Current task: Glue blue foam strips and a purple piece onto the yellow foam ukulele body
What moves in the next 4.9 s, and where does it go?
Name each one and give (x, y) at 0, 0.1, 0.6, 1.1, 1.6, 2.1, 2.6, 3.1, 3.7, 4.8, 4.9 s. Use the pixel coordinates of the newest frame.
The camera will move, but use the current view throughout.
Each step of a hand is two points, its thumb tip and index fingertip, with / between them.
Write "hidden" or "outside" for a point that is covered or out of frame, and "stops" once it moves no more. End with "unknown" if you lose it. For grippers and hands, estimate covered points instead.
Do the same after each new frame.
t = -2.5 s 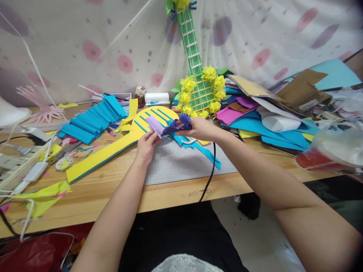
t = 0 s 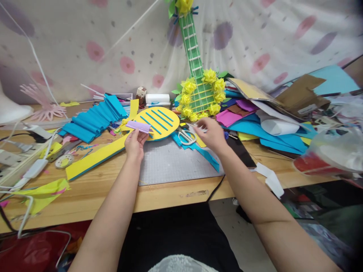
purple paper piece: (138, 126) (139, 127) (141, 127) (142, 127) (140, 126) (140, 125) (139, 125) (145, 126) (147, 126) stops
white-handled scissors: (186, 136) (186, 136) (182, 137) (183, 131) (188, 125) (175, 114) (167, 139) stops
left hand: (139, 128)/(139, 129) (138, 129)/(138, 130) (142, 129)/(141, 131) (142, 129)/(142, 129) (141, 129)/(139, 129) (143, 130)/(139, 130) (141, 129)/(137, 129) (146, 130)/(143, 130) (149, 130)/(146, 130) stops
right hand: (194, 128)/(196, 127) (183, 132)/(185, 132) (184, 132)/(185, 129) (187, 131)/(188, 131) (192, 126)/(199, 124) (174, 114)/(174, 120) (169, 147)/(176, 144) (166, 143)/(176, 145) stops

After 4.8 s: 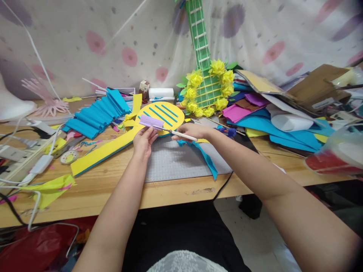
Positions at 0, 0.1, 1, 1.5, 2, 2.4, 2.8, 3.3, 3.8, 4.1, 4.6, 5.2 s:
purple paper piece: (151, 122) (152, 122) (153, 122) (154, 121) (155, 121) (158, 122) (159, 121) (158, 120) (157, 120) (154, 122) (163, 124) (162, 123)
white-handled scissors: (175, 133) (175, 133) (174, 133) (177, 134) (179, 132) (178, 132) (177, 131) (176, 132) (175, 131) (175, 131) (174, 117) (175, 141)
thin rolled purple paper stick: hidden hidden hidden hidden hidden hidden hidden hidden hidden hidden (154, 133) (138, 125)
left hand: (153, 127)/(150, 126) (153, 127)/(150, 126) (154, 128)/(151, 127) (153, 127)/(152, 127) (156, 128)/(152, 128) (159, 128)/(155, 127) (160, 129)/(158, 129) (159, 128)/(157, 128) (158, 129)/(156, 128) (158, 128)/(156, 129) (155, 127)/(154, 125) (136, 122)/(134, 124)
right hand: (171, 140)/(183, 140) (171, 140)/(183, 140) (168, 141)/(179, 139) (174, 140)/(184, 141) (177, 139)/(187, 140) (176, 139)/(186, 138) (174, 140)/(183, 136) (172, 139)/(183, 135) (171, 139)/(182, 135) (171, 138)/(182, 134) (172, 122)/(177, 118) (180, 145)/(178, 140)

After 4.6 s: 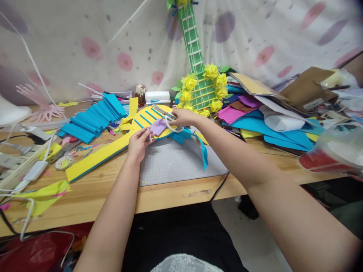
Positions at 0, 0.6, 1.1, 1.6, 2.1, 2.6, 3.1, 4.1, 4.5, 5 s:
blue hot glue gun: (220, 133) (220, 133) (220, 133) (221, 135) (221, 122) (180, 125) (178, 126) (176, 126) (174, 125) (173, 124)
white-handled scissors: (170, 120) (171, 144) (176, 147) stops
thin rolled purple paper stick: (150, 136) (134, 129) (143, 132) (145, 131) (146, 131) stops
left hand: (150, 130)/(150, 128) (132, 126)/(130, 128) (142, 128)/(139, 130) (146, 130)/(140, 129) (151, 131)/(145, 129) (153, 131)/(145, 129) (153, 131)/(145, 129) (154, 131)/(146, 129) stops
right hand: (167, 125)/(173, 121) (176, 147)/(174, 142) (204, 128)/(201, 125) (214, 141)/(216, 136) (215, 121)/(214, 129) (175, 131)/(182, 136) (174, 133)/(179, 136) (172, 133)/(174, 131) (171, 132)/(171, 128) (171, 131)/(170, 127)

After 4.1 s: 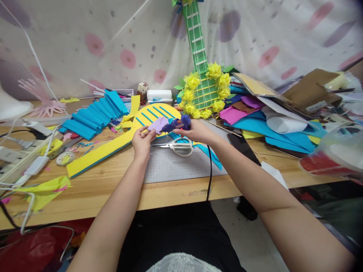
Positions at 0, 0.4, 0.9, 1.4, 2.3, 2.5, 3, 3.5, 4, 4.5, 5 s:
blue hot glue gun: (179, 124) (177, 123) (176, 122) (175, 121) (174, 119) (174, 119) (174, 118) (201, 110) (217, 123) (214, 130) (214, 130)
thin rolled purple paper stick: (149, 131) (149, 131) (150, 130) (152, 130) (155, 130) (156, 130) (157, 130) (157, 130) (150, 128) stops
left hand: (156, 129)/(148, 127) (156, 129)/(149, 126) (155, 129)/(150, 127) (155, 129)/(151, 126) (156, 129)/(153, 125) (157, 129)/(153, 124) (158, 130)/(154, 124) (158, 129)/(154, 125) (150, 127)/(148, 126) (151, 127)/(144, 127) (148, 127)/(139, 131)
right hand: (173, 131)/(176, 129) (172, 130)/(172, 127) (172, 129)/(172, 125) (171, 128)/(171, 123) (170, 126)/(173, 125) (169, 126)/(172, 124) (168, 125)/(170, 122) (199, 109)/(196, 121) (211, 125)/(213, 130) (221, 119)/(232, 112) (150, 135)/(154, 134)

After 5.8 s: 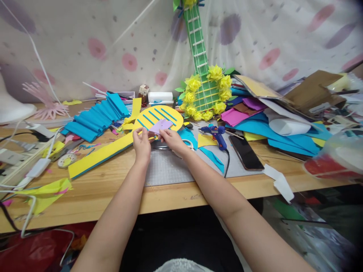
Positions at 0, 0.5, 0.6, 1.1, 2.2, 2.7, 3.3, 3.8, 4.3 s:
thin rolled purple paper stick: (152, 132) (157, 133) (157, 132) (156, 135) (157, 135) stops
left hand: (145, 126)/(143, 130) (156, 129)/(156, 137) (157, 131)/(158, 138) (151, 129)/(153, 137) (154, 131)/(155, 139) (158, 132)/(155, 139) (159, 133)/(159, 137) (162, 135)/(158, 140) (160, 134)/(161, 137)
right hand: (159, 129)/(158, 138) (160, 128)/(162, 141) (158, 130)/(162, 143) (161, 129)/(168, 140) (159, 135)/(165, 142) (158, 135)/(167, 142) stops

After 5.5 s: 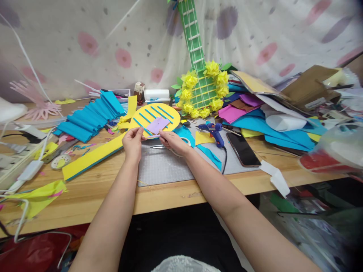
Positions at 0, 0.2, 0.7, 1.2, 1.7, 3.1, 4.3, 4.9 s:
white-handled scissors: (174, 147) (174, 147) (174, 147) (174, 147) (174, 147) (174, 147) (173, 128) (159, 136)
left hand: (144, 127)/(142, 129) (152, 130)/(152, 133) (156, 133)/(157, 134) (155, 135)/(155, 135) (144, 127)/(143, 137) (150, 128)/(149, 136) (143, 128)/(145, 128) (145, 130)/(145, 129)
right hand: (158, 130)/(165, 141) (156, 132)/(165, 142) (156, 131)/(163, 143) (155, 132)/(162, 143) (161, 125)/(166, 136) (154, 131)/(156, 141) (177, 138)/(180, 130) (159, 144)/(166, 137)

